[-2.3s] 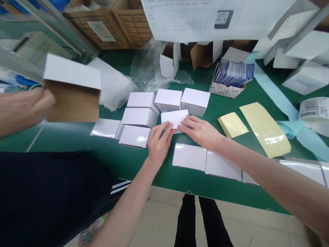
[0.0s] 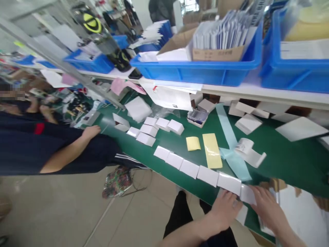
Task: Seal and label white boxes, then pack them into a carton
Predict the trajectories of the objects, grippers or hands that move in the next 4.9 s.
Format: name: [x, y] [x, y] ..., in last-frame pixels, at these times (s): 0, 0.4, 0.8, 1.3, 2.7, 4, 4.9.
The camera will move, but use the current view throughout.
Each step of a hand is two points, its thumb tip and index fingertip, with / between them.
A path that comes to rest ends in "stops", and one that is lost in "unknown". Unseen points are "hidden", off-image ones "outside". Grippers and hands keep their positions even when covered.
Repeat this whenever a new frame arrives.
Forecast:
small white box: [239, 213] [235, 209] [235, 209] [235, 209] [230, 209] [249, 202] [249, 202]
small white box: [161, 153] [161, 154] [160, 153] [159, 152] [151, 147] stops
small white box: [174, 161] [174, 161] [172, 160] [172, 159] [162, 153] [159, 154] [159, 154]
small white box: [190, 169] [189, 169] [187, 168] [183, 164] [175, 161] [171, 162] [171, 162]
small white box: [208, 176] [207, 177] [205, 173] [205, 173] [190, 168] [186, 170] [186, 170]
small white box: [229, 183] [228, 184] [229, 183] [225, 180] [207, 175] [204, 177] [204, 177]
small white box: [248, 194] [248, 195] [246, 192] [244, 190] [232, 186] [226, 190] [226, 190]
blue backing strip of barcode labels: [229, 152] [229, 152] [229, 152] [229, 152] [229, 152] [233, 156] outside
left hand: [237, 213]/[242, 204] [235, 211]/[239, 205] [225, 197]/[223, 179] [199, 178]/[202, 164] [227, 188]/[233, 178] [195, 197]/[197, 187] outside
right hand: [255, 199]/[248, 187] [255, 201]/[248, 188] [255, 203]/[246, 186] [251, 199]/[242, 182] [244, 220]/[235, 201] [236, 169]/[241, 165] outside

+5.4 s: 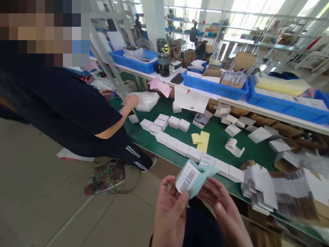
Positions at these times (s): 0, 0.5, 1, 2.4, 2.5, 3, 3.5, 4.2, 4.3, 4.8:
blue backing strip of barcode labels: [193, 178] [149, 241] [149, 245] [154, 167] [144, 165] [122, 165] [131, 168] [130, 163] [129, 162] [130, 144]
white barcode label: hidden hidden hidden [171, 146] [166, 136] [162, 136] stops
left hand: [185, 192]/[174, 178] outside/[126, 236] [158, 231]/[157, 214] [156, 166]/[159, 173] [144, 166]/[148, 173] [126, 171]/[127, 179] [134, 175]/[133, 183] [131, 171]/[132, 181] [130, 171]/[131, 181] [134, 151]/[137, 157]
right hand: [218, 203]/[209, 179] [172, 243]/[170, 218] [166, 243]/[171, 215] [170, 139]/[171, 142] [166, 133]/[168, 135] [161, 133]/[163, 134] [162, 134]/[164, 135] [161, 134]/[163, 134] [161, 134]/[164, 131] [147, 132]/[148, 133]

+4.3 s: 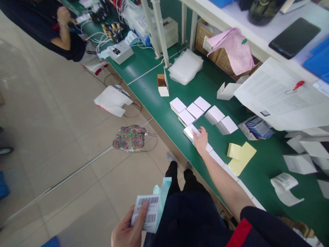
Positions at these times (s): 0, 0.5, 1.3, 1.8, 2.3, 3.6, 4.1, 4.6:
blue backing strip of barcode labels: [148, 212] [160, 202] [170, 197] [168, 203] [174, 204] hidden [203, 235] outside
white barcode label: hidden hidden [174, 179] [204, 144] stops
white barcode label: hidden hidden hidden hidden hidden hidden [202, 212] outside
left hand: [147, 206]/[146, 206] [160, 195]/[162, 199] [168, 198]/[170, 193] [167, 200]/[165, 199] [174, 199]/[171, 198] unknown
right hand: [195, 132]/[199, 129] [183, 145]/[182, 143] [173, 181]/[175, 181] [209, 141]/[209, 142] [207, 143]/[208, 143] [205, 146]/[209, 145] [221, 230]/[208, 203] outside

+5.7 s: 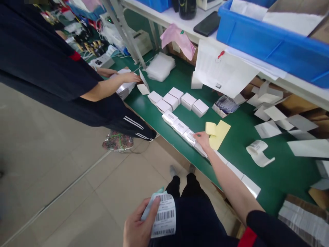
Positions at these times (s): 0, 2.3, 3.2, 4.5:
blue backing strip of barcode labels: [162, 215] [206, 193] [199, 201] [195, 203]
white barcode label: hidden [195, 188] [209, 147] [205, 146]
right hand: [194, 134]/[195, 135] [210, 204]/[204, 195] [215, 150]/[215, 151] [211, 143]/[213, 139]

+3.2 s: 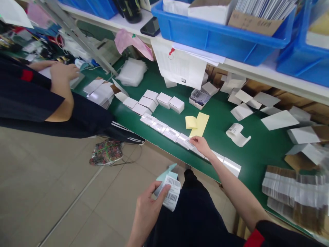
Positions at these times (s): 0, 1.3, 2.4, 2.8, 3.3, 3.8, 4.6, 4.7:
blue backing strip of barcode labels: [169, 190] [166, 193] [177, 195] [172, 196] [173, 194] [175, 193] [172, 196] [172, 196]
white barcode label: hidden hidden [180, 181] [200, 147] stops
left hand: [169, 186]/[168, 189] [164, 190]/[163, 193] [178, 189]/[176, 193] [170, 194]/[170, 194] [173, 191]/[172, 192] [175, 189]/[172, 192] [172, 193]/[169, 196] [173, 194]/[170, 196]
right hand: [190, 140]/[191, 142] [186, 135]/[189, 131] [181, 184]/[182, 183] [199, 145]/[200, 146] [200, 146]/[201, 146] [200, 146]/[202, 146] [203, 146]/[206, 143] [203, 146]/[205, 144]

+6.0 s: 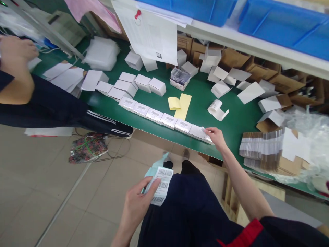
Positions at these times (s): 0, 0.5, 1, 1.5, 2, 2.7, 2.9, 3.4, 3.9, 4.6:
blue backing strip of barcode labels: [160, 185] [176, 186] [183, 178] [183, 177] [180, 178] [177, 181] [173, 173] [178, 153] [188, 142] [191, 142]
white barcode label: [205, 131] [199, 130] [198, 130] [198, 130] [198, 130] [199, 130] [199, 130] stops
left hand: [159, 182]/[160, 182] [174, 182]/[172, 183] [182, 174]/[179, 177] [182, 173]/[179, 176] [180, 174]/[178, 176] [175, 177]/[173, 178] [172, 172]/[171, 173] [180, 143]/[180, 146] [192, 137]/[194, 134] [193, 137]/[194, 134]
right hand: [203, 130]/[204, 131] [200, 128]/[201, 129] [198, 129]/[199, 129] [198, 129]/[200, 129] [199, 130]/[199, 129] [201, 128]/[202, 127] [199, 140]/[200, 136] [198, 137]/[198, 136] [197, 138]/[198, 137] [197, 138]/[195, 137]

